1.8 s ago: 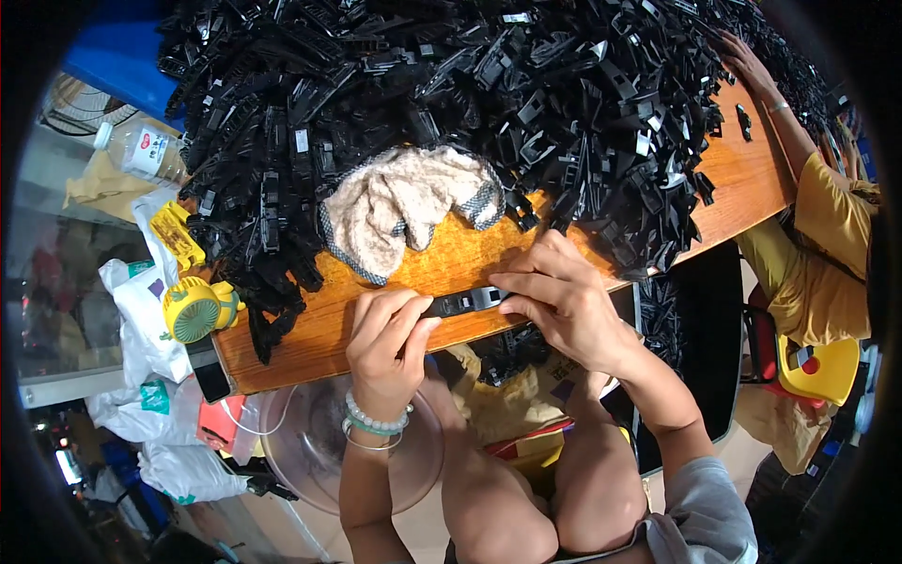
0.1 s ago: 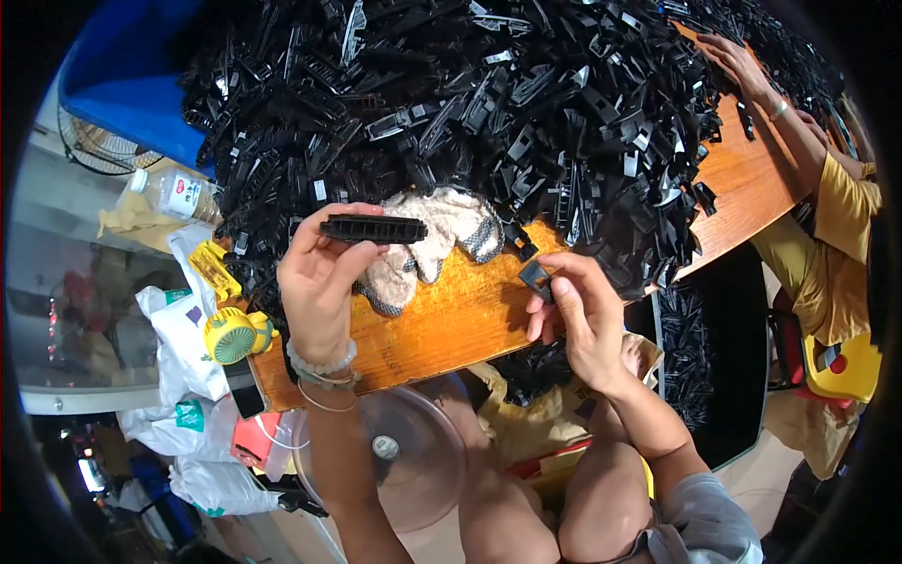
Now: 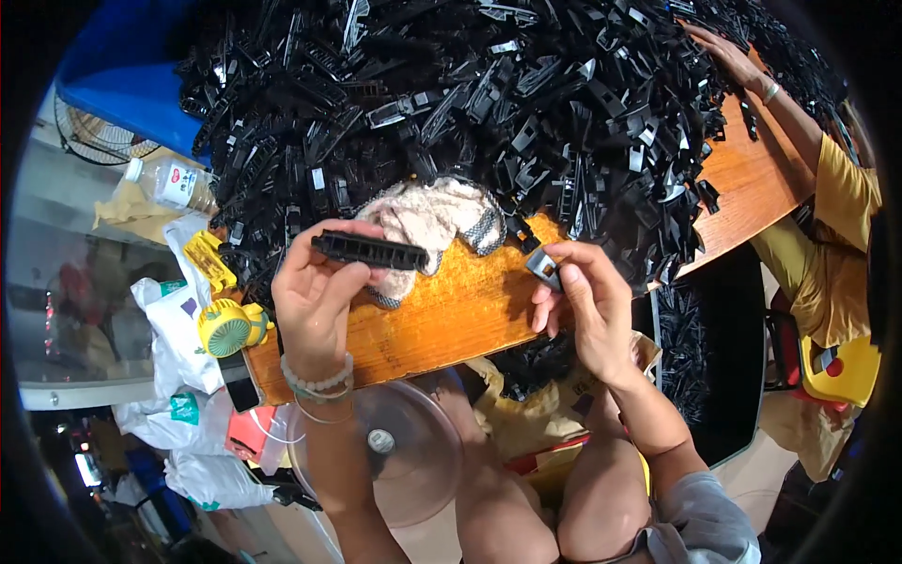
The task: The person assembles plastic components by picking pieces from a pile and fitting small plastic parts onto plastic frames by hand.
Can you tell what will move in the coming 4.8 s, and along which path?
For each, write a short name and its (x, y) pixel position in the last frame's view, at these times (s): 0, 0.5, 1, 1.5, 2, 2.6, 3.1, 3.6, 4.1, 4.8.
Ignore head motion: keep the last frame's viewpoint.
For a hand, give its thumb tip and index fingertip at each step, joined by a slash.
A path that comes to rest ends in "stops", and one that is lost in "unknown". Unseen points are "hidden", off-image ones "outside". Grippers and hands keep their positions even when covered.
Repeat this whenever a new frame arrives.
long black plastic frame: (371, 251) (470, 313) (475, 323) (471, 326) hidden hidden hidden hidden hidden hidden
small black plastic clip: (545, 268) (536, 281) (512, 303) (490, 325) hidden hidden hidden hidden hidden hidden
long black plastic frame: hidden hidden hidden hidden hidden (465, 322) (481, 325) (484, 322) (481, 338) hidden
small black plastic clip: (521, 234) (521, 234) (521, 234) (521, 234) (533, 264) (546, 301) (536, 297) (517, 320) (504, 345) hidden
small black plastic clip: hidden (570, 254) (570, 254) (570, 254) (570, 254) (570, 254) (570, 254) (570, 254) (581, 266) (529, 300)
left hand: (359, 267)/(346, 219) (462, 331)/(482, 300) (466, 344)/(466, 311) (462, 337)/(461, 316) (432, 194)/(426, 166) (433, 327)/(438, 316) (471, 330)/(478, 302) (466, 332)/(465, 307) (480, 322)/(463, 284) (458, 109)/(498, 74)
right hand: (563, 267)/(541, 245) (533, 296)/(526, 256) (523, 318)/(515, 286) (509, 334)/(501, 305) (520, 251)/(528, 234) (543, 312)/(540, 281) (552, 314)/(549, 282) (532, 336)/(524, 309) (565, 309)/(572, 284) (522, 331)/(518, 300)

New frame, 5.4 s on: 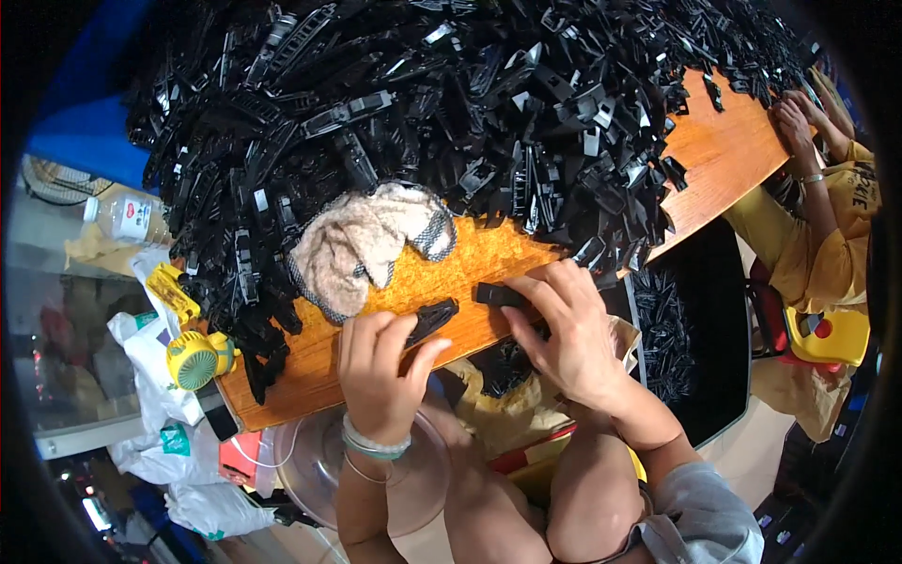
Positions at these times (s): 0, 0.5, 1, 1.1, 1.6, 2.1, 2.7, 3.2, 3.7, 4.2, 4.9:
long black plastic frame: (426, 321) (427, 318) (435, 329) (433, 332) (440, 372) hidden hidden hidden hidden hidden hidden
small black plastic clip: (499, 295) (474, 286) (474, 314) (469, 320) (461, 363) hidden hidden hidden hidden hidden hidden
long black plastic frame: hidden hidden hidden hidden hidden hidden (261, 213) (333, 324) (364, 438) (381, 445) (452, 335)
small black plastic clip: hidden hidden hidden hidden hidden (495, 238) (462, 279) (479, 278) (480, 264) (489, 273) (493, 297)
left hand: (430, 336)/(407, 308) (408, 343)/(407, 337) (412, 345)/(405, 329) (413, 346)/(406, 331) (431, 373)/(408, 332) (266, 231)/(247, 230) (263, 215)/(252, 212) (322, 342)/(305, 311) (352, 459)/(351, 455) (368, 457)/(369, 450) (425, 360)/(428, 339)
right hand: (514, 313)/(514, 281) (484, 304)/(481, 274) (489, 328)/(478, 296) (488, 335)/(475, 303) (483, 367)/(471, 340) (503, 263)/(484, 234) (480, 296)/(458, 271) (486, 294)/(467, 257) (478, 281)/(468, 251) (490, 292)/(476, 258) (494, 314)/(490, 278)

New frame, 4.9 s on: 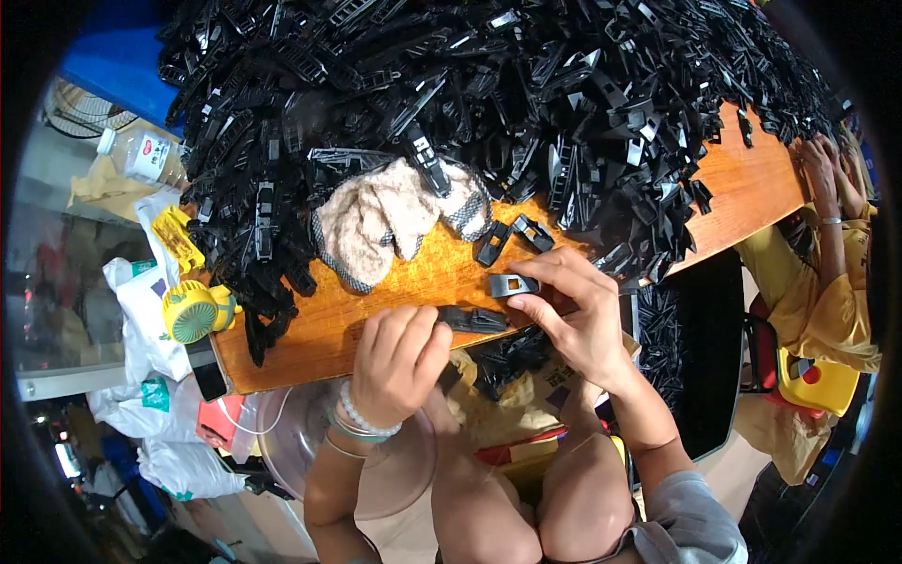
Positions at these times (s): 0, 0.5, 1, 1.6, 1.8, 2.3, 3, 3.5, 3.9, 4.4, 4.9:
small black plastic clip: (513, 285) (482, 318) hidden hidden hidden hidden hidden hidden hidden hidden hidden
long black plastic frame: (342, 159) (342, 159) (342, 159) (342, 159) (338, 160) (349, 226) (357, 435) (370, 417) (423, 316) (412, 328) hidden
small black plastic clip: (492, 244) (492, 244) (492, 244) (492, 244) (492, 244) (495, 242) (466, 256) (483, 284) (471, 305) (443, 317) hidden
left hand: (434, 341)/(442, 319) (441, 327)/(437, 306) (451, 367)/(425, 296) (391, 284)/(377, 261) (331, 172)/(304, 176) (337, 251)/(311, 211) (360, 430)/(352, 427) (389, 417)/(375, 397) (409, 331)/(401, 304) (421, 336)/(411, 312) (271, 238)/(252, 223)
right hand: (512, 303)/(513, 265) (487, 338)/(484, 301) (529, 444)/(537, 422) (548, 425)/(555, 409) (509, 375)/(497, 352) (512, 269)/(499, 242) (488, 268)/(485, 255) (499, 294)/(495, 259) (489, 314)/(488, 285) (464, 330)/(457, 303) (521, 252)/(532, 240)

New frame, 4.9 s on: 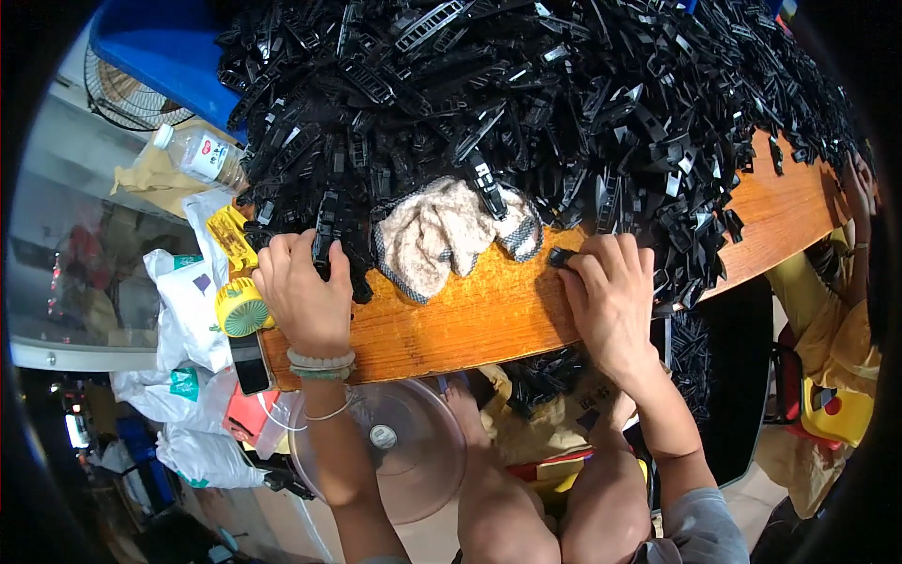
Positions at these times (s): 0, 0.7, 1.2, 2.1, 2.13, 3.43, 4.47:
long black plastic frame: (326, 230) (422, 323) (503, 327) hidden hidden hidden hidden
small black plastic clip: (564, 259) (575, 275) (543, 316) hidden hidden hidden hidden
small black plastic clip: hidden hidden hidden hidden hidden (548, 377) (549, 401)
left hand: (325, 249)/(308, 234) (409, 343)/(406, 324) (487, 339)/(478, 320) (469, 248)/(454, 219) (457, 213)/(443, 191) (527, 376)/(533, 336) (545, 404)/(541, 369)
right hand: (562, 275)/(573, 264) (565, 295)/(555, 248) (544, 330)/(542, 293) (594, 341)/(590, 319) (617, 328)/(617, 308) (559, 379)/(569, 354) (552, 416)/(549, 389)

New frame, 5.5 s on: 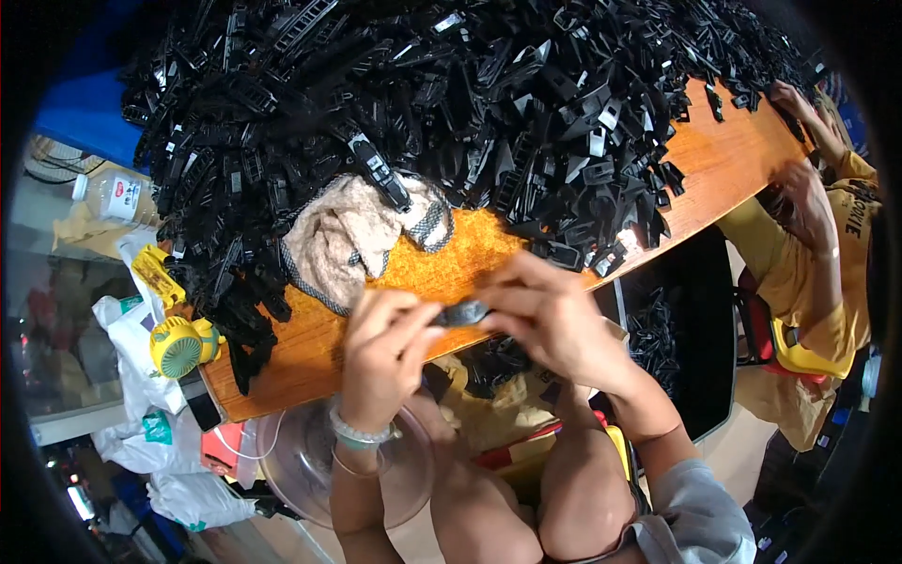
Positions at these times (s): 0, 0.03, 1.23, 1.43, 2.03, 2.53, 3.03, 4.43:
long black plastic frame: (378, 172) (378, 172) (419, 290) (410, 301) (432, 324) hidden hidden hidden
small black plastic clip: hidden hidden (512, 288) (512, 282) (465, 316) hidden hidden hidden
long black plastic frame: (509, 176) (509, 176) (509, 176) (509, 176) (509, 176) (509, 176) (518, 164) (442, 330)
small black plastic clip: hidden hidden hidden hidden hidden hidden (578, 274) (476, 324)
left hand: (428, 329)/(429, 301) (432, 329)/(433, 302) (402, 329)/(391, 299) (387, 334)/(385, 307) (410, 339)/(404, 321) (434, 350)/(423, 316) (517, 178)/(491, 156) (418, 342)/(415, 326)
right hand: (490, 319)/(483, 292) (488, 322)/(480, 296) (520, 299)/(523, 268) (529, 276)/(502, 254) (480, 328)/(474, 298) (476, 364)/(462, 329) (563, 289)/(580, 276) (485, 339)/(475, 306)

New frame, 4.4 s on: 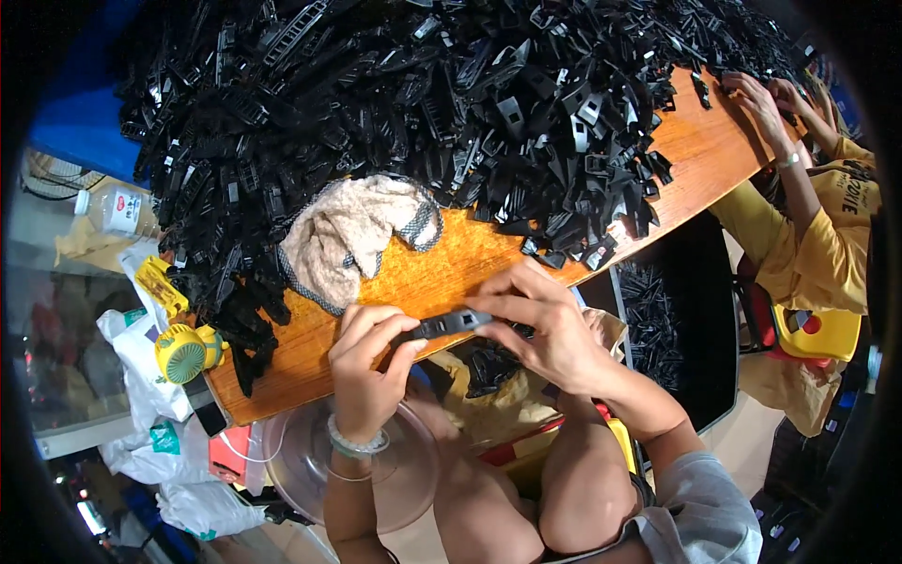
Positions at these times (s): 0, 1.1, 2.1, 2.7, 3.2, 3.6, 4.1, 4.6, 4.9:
long black plastic frame: hidden (432, 108) (411, 299) (415, 302) hidden hidden hidden hidden hidden
small black plastic clip: hidden (573, 303) (446, 293) (447, 293) hidden hidden hidden hidden hidden
left hand: (416, 339)/(412, 323) (439, 143)/(423, 126) (385, 319)/(378, 300) (389, 321)/(386, 302) (431, 311)/(417, 288) (484, 124)/(482, 105) (449, 195)/(456, 181) (443, 337)/(448, 317) (417, 301)/(418, 291)
right hand: (482, 333)/(471, 301) (568, 315)/(573, 290) (466, 311)/(457, 278) (459, 303)/(450, 277) (516, 321)/(520, 296) (532, 294)/(543, 277) (554, 266)/(533, 254) (529, 286)/(525, 239) (532, 286)/(526, 239)

